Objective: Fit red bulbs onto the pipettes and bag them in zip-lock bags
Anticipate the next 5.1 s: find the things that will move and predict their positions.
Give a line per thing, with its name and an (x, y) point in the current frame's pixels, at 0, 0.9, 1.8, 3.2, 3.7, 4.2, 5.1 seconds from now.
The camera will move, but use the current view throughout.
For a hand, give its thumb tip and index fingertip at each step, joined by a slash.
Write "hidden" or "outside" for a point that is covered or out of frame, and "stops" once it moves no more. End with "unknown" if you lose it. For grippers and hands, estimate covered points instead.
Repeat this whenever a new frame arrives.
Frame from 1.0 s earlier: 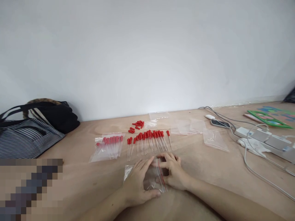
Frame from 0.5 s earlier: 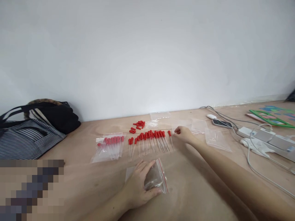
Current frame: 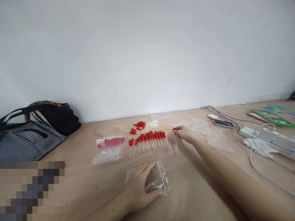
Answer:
pipette with red bulb: (176, 139) (166, 170) (154, 182) (152, 177) (153, 177) (153, 177) (150, 176)
pipette with red bulb: (166, 141) (166, 141) (166, 141) (178, 150) (179, 155) (164, 172) (153, 180)
right hand: (173, 133)/(173, 133) (171, 162)/(173, 161) (161, 174)/(162, 176) (176, 145)/(177, 138) (178, 149)/(179, 142) (170, 162)/(168, 157) (163, 172)/(160, 175)

